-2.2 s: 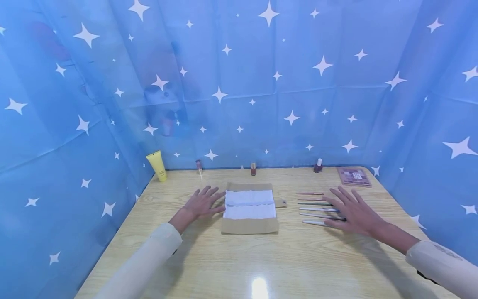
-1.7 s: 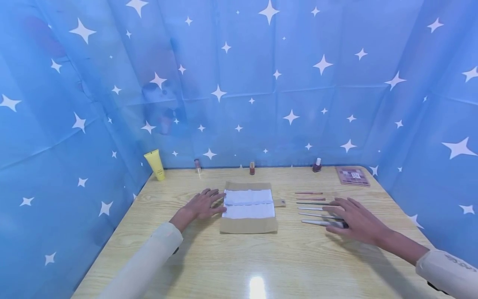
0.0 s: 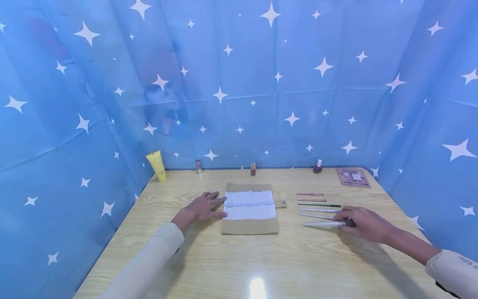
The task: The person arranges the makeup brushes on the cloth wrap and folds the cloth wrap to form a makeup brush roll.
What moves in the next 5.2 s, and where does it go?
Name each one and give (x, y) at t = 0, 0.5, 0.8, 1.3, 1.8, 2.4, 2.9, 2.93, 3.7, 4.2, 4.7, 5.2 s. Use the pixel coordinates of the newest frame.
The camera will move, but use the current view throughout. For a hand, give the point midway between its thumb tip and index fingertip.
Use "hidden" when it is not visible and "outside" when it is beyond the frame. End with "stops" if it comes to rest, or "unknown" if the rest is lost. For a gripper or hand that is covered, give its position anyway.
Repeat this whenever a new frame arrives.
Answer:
large white-handled powder brush: (329, 224) (325, 207) (312, 202) (292, 188) (276, 184) (258, 182) (245, 182) (244, 182) (232, 184) (231, 190) (232, 197) (232, 202)
right hand: (342, 225) (331, 207) (317, 199) (299, 185) (282, 174) (264, 173) (250, 173) (249, 173) (237, 176) (237, 181) (238, 190) (241, 198)

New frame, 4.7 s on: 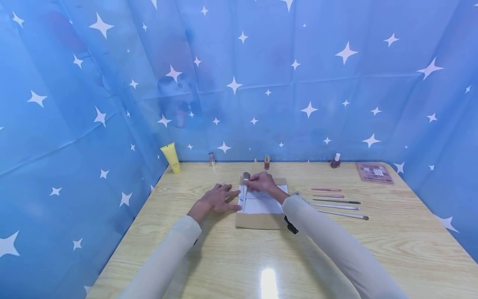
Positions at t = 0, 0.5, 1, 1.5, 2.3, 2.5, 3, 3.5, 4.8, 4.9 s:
large white-handled powder brush: (245, 190) (245, 196) (245, 200) stops
right hand: (251, 184) (254, 191) (252, 194) (250, 193) (251, 196) (252, 196) (263, 195) (286, 198) (352, 205) (355, 207)

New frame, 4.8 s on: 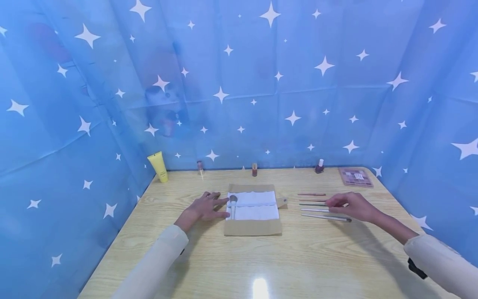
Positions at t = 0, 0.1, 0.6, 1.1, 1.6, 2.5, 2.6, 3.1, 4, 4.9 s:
slim grey brush with dark tip: (326, 218) (326, 218) (326, 218) (328, 218) (323, 210) (309, 197) (305, 196) (292, 191) (262, 183) (243, 181)
right hand: (335, 208) (338, 210) (347, 219) (349, 221) (344, 204) (316, 184) (312, 182) (298, 174) (267, 168) (249, 167)

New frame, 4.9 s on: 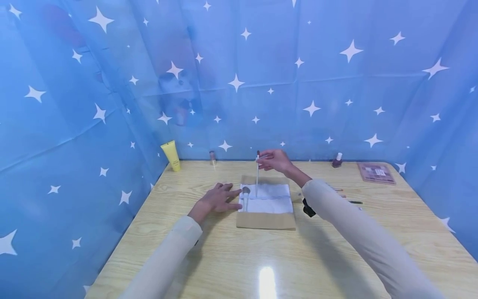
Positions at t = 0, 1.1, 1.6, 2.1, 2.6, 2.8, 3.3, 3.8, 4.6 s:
slim grey brush with dark tip: (257, 174) (254, 185) (255, 194) (255, 198) stops
right hand: (264, 159) (260, 173) (261, 183) (260, 190) (261, 194) (262, 196) (269, 195) (286, 192) (318, 190)

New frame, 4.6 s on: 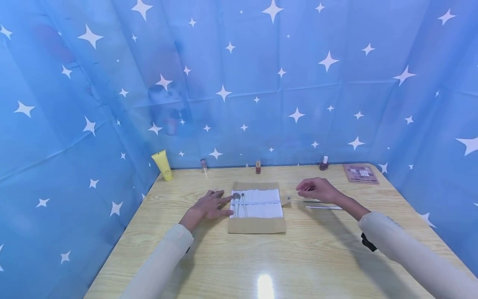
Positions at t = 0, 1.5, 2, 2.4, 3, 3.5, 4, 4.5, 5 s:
slim white makeup brush: (326, 208) (326, 208) (326, 207) (327, 199) (320, 190) (299, 184) (282, 181) (267, 180) (257, 182)
right hand: (305, 193) (348, 210) (347, 208) (345, 192) (329, 176) (307, 172) (289, 168) (274, 168) (265, 169)

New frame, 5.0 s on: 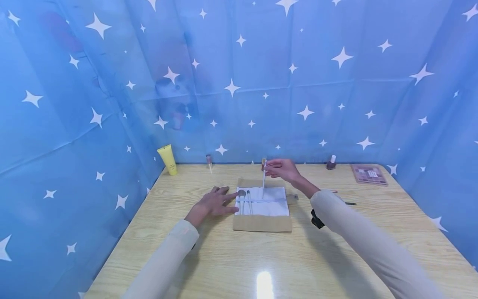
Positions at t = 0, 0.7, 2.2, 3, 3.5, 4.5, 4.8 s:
slim white makeup brush: (264, 179) (261, 184) (262, 203) stops
right hand: (272, 167) (267, 172) (267, 196) (276, 197) (286, 198) (329, 194) (342, 195)

